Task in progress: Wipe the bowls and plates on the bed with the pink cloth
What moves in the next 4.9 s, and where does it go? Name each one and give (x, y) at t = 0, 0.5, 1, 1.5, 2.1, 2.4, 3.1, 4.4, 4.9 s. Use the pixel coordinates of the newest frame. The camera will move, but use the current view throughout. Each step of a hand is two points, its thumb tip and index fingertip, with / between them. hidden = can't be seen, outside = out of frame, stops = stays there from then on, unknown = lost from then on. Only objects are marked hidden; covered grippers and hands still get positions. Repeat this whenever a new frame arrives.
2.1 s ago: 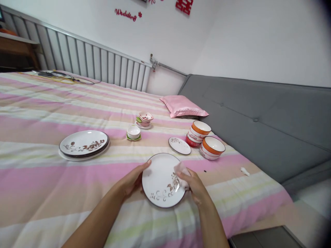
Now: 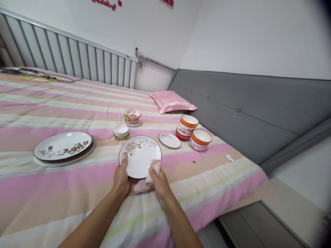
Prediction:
white floral plate with dark rim: (140, 157) (150, 164) (151, 167) (159, 173) (151, 165) (144, 161) (160, 178) (157, 174) (145, 161)
pink cloth: (150, 176) (183, 152) (153, 159) (164, 158) (142, 170) (153, 165) (171, 156) (173, 160) (163, 167)
left hand: (129, 156)/(132, 154) (136, 158)/(144, 158) (140, 159)/(148, 159) (149, 165)/(157, 171) (135, 159)/(147, 160) (129, 158)/(139, 157) (148, 165)/(158, 169) (142, 162)/(150, 164) (126, 159)/(133, 156)
right hand: (152, 166)/(149, 167) (178, 155)/(183, 146) (148, 170)/(157, 151) (154, 163)/(161, 155) (142, 181)/(140, 178) (149, 175)/(148, 170) (170, 160)/(172, 148) (169, 157)/(170, 158) (160, 160)/(156, 164)

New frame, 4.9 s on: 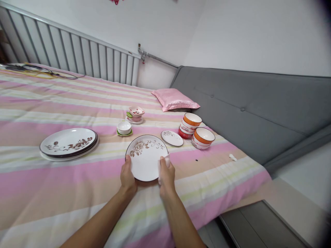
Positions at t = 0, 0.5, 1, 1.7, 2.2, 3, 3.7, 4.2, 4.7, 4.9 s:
white floral plate with dark rim: (147, 158) (146, 155) (161, 172) (144, 158) (146, 152) (156, 164) (143, 152) (143, 145) (163, 175) (161, 176)
pink cloth: (165, 164) (172, 163) (180, 163) (162, 164) (157, 170) (176, 162) (184, 162) (190, 162) (194, 162) (169, 165)
left hand: (129, 155)/(136, 152) (129, 156)/(138, 151) (151, 160)/(155, 161) (130, 153)/(134, 154) (131, 151)/(138, 148) (143, 156)/(147, 157) (127, 153)/(133, 151) (138, 158)/(137, 151) (149, 172)/(154, 160) (145, 169)/(149, 162)

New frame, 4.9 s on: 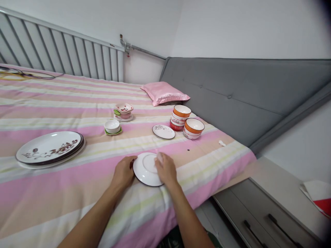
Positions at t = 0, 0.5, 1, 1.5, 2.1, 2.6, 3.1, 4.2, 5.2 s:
pink cloth: (160, 159) (150, 158) (139, 161) (138, 169) (154, 163) (147, 160) (142, 165) (149, 162) (141, 173)
left hand: (136, 166)/(140, 158) (129, 164)/(133, 157) (125, 160)/(128, 156) (126, 159)/(129, 158) (128, 159)/(131, 158) (128, 159)/(131, 159) (129, 159)/(131, 159) (130, 159)/(132, 159) (133, 159)/(133, 159)
right hand: (159, 158)/(161, 153) (147, 155)/(147, 154) (130, 172)/(128, 169) (135, 185)/(130, 174) (152, 163)/(156, 154) (144, 160)/(147, 153) (134, 176)/(133, 165) (146, 164)/(149, 154) (139, 175)/(131, 172)

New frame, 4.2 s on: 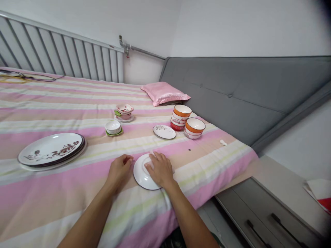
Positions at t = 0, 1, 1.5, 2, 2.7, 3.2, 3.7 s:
white floral plate with dark rim: (151, 172) (151, 172) (152, 171) (152, 171) (147, 167) (149, 160) hidden
pink cloth: (150, 162) (142, 173) (169, 161) (174, 170) (171, 162) (181, 153) (147, 158)
left hand: (131, 160)/(133, 159) (134, 160)/(134, 160) (136, 161)/(137, 162) (137, 160)/(137, 161) (140, 157)/(142, 156) (148, 161)/(145, 160) unknown
right hand: (147, 164)/(150, 154) (140, 176)/(132, 172) (165, 160)/(167, 165) (165, 158)/(166, 159) (165, 155)/(164, 148) (185, 141)/(183, 139) (129, 169)/(132, 157)

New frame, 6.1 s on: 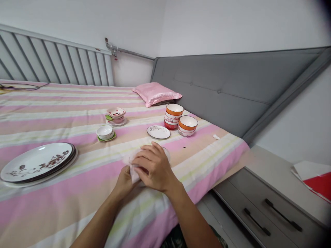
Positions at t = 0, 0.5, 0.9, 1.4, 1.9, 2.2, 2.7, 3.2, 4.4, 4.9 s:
white floral plate with dark rim: (151, 165) (148, 168) (150, 166) (155, 162) (151, 162) (149, 165) (153, 166) (166, 161) (155, 165) (162, 159)
pink cloth: (136, 167) (143, 157) (158, 152) (170, 157) (167, 157) (165, 157) (152, 158) (176, 149) (149, 159) hidden
left hand: (146, 175)/(143, 175) (147, 173)/(145, 171) (150, 173)/(147, 161) (154, 181)/(153, 176) (142, 166)/(144, 163) (142, 169)/(144, 169) (151, 176)/(148, 176) (153, 171)/(155, 174) (144, 164)/(145, 169) (153, 173)/(155, 169)
right hand: (138, 166)/(132, 165) (136, 159)/(141, 150) (158, 147)/(158, 146) (176, 144)/(169, 150) unknown

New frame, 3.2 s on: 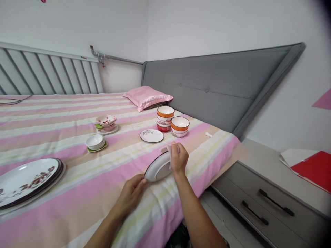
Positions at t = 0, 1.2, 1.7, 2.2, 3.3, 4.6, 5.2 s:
white floral plate with dark rim: (159, 167) (148, 172) (155, 165) (151, 168) (151, 172) stops
pink cloth: (168, 153) (141, 166) hidden hidden (139, 169) (167, 166) (153, 157)
left hand: (146, 178)/(150, 181) (136, 173)/(138, 178) (147, 181)/(149, 176) (136, 175)/(139, 179) (138, 177)/(140, 183) (137, 178)/(140, 180) (139, 178)/(136, 186)
right hand: (175, 143)/(172, 151) (145, 153)/(146, 156) unknown

